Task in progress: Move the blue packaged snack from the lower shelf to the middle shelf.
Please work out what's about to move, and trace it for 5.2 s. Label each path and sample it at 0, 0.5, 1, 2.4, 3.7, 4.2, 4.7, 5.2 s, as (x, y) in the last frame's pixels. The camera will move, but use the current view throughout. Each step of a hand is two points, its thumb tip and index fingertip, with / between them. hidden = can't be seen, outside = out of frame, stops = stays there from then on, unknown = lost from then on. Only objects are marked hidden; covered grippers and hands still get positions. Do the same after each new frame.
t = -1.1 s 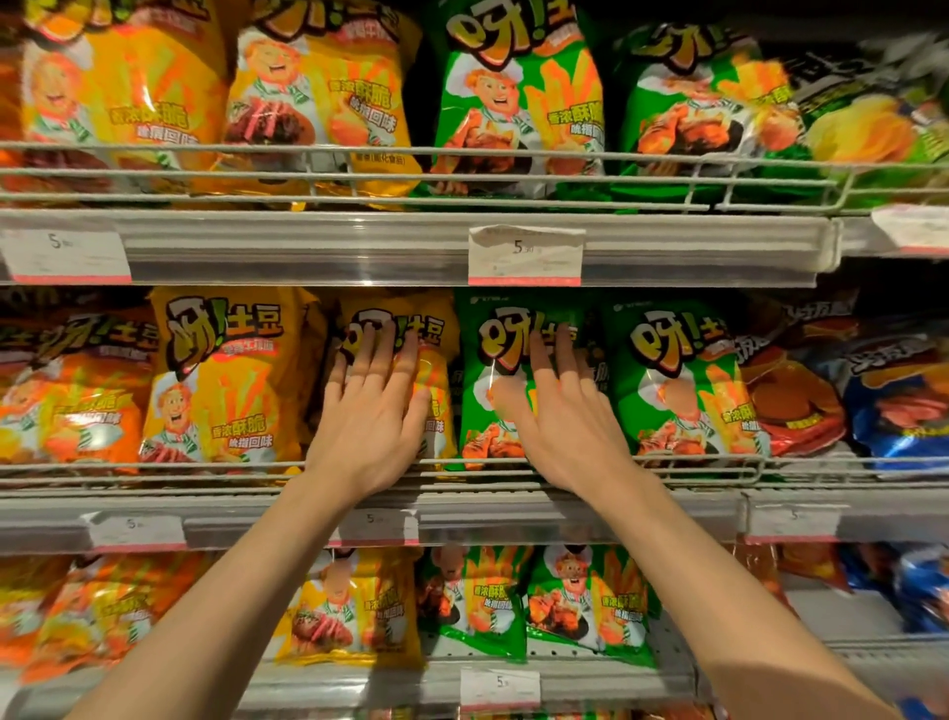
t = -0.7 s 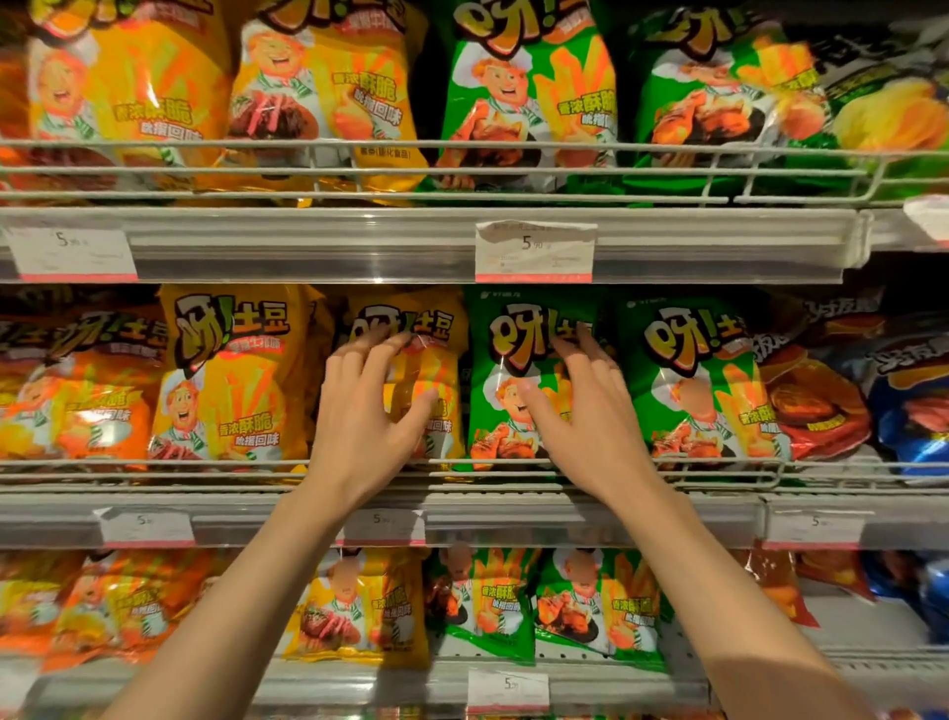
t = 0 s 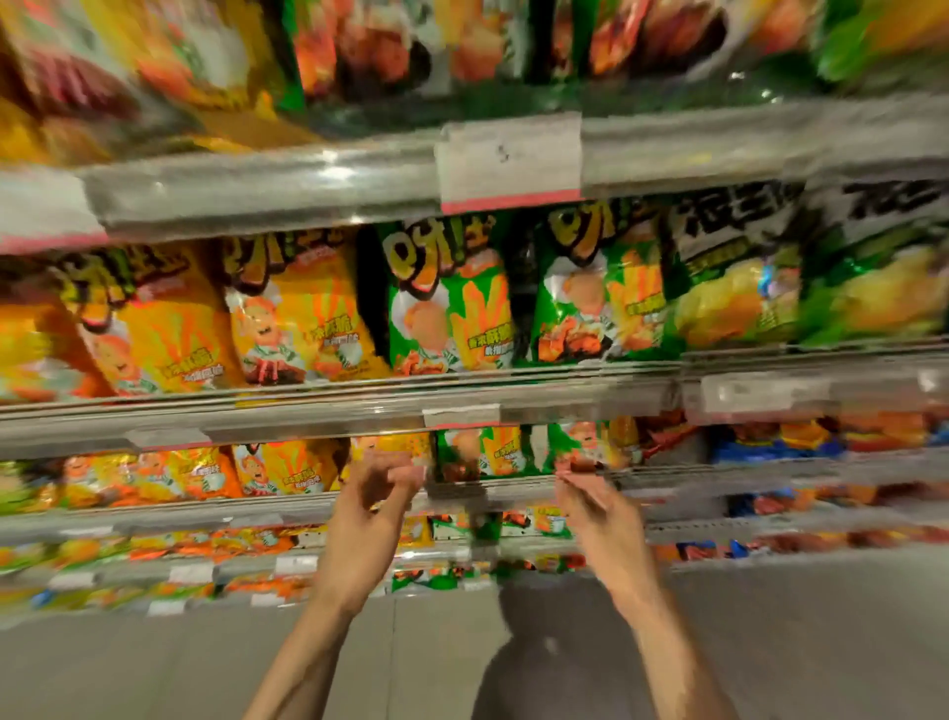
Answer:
red-orange chip bag: (882, 429) (882, 429) (882, 429) (882, 429) (880, 405) (921, 393) (893, 412) (817, 428)
blue chip bag: (774, 441) (774, 441) (774, 441) (774, 441) (794, 410) (800, 412) (831, 441) (826, 419)
left hand: (423, 463)/(416, 467) (539, 435)/(541, 420) (723, 359)/(724, 346) (812, 414)/(768, 397) (802, 413)/(782, 384) (810, 413)/(783, 385) (853, 412)/(837, 398) (816, 435)/(776, 414)
right hand: (558, 495)/(553, 486) (771, 510)/(753, 505) outside (923, 403)/(937, 374) (890, 385)/(911, 353) (944, 364)/outside (920, 381)/(912, 348) (867, 379)/(851, 354)

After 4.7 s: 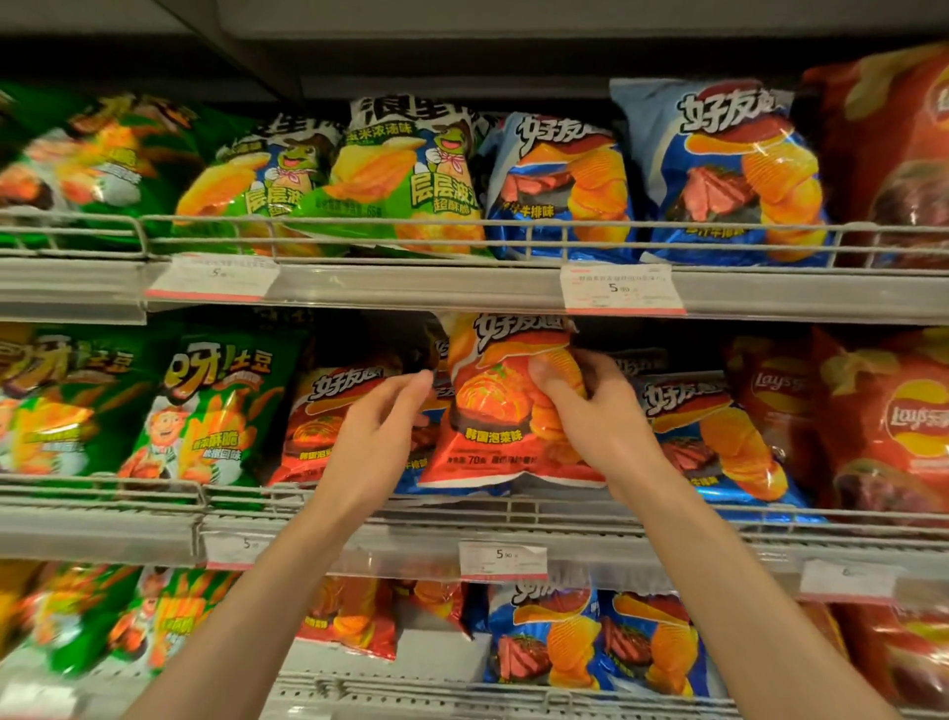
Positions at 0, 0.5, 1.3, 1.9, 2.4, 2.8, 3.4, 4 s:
red-orange chip bag: (512, 401) (382, 397) (396, 404) (454, 434) stops
blue chip bag: (427, 435) (464, 431) (550, 399) (563, 432) stops
left hand: (423, 373)/(437, 375) (366, 397)/(349, 384) (388, 413)/(356, 388) (447, 427)/(426, 384) (450, 431)/(432, 384) (470, 428)/(457, 384) (477, 435)/(453, 390) (452, 448)/(439, 418)
right hand: (535, 357)/(559, 345) (494, 369)/(505, 358) (569, 391)/(604, 362) (579, 424)/(613, 375) (541, 439)/(556, 397) (594, 422)/(628, 384) (573, 438)/(605, 406) (569, 455)/(579, 434)

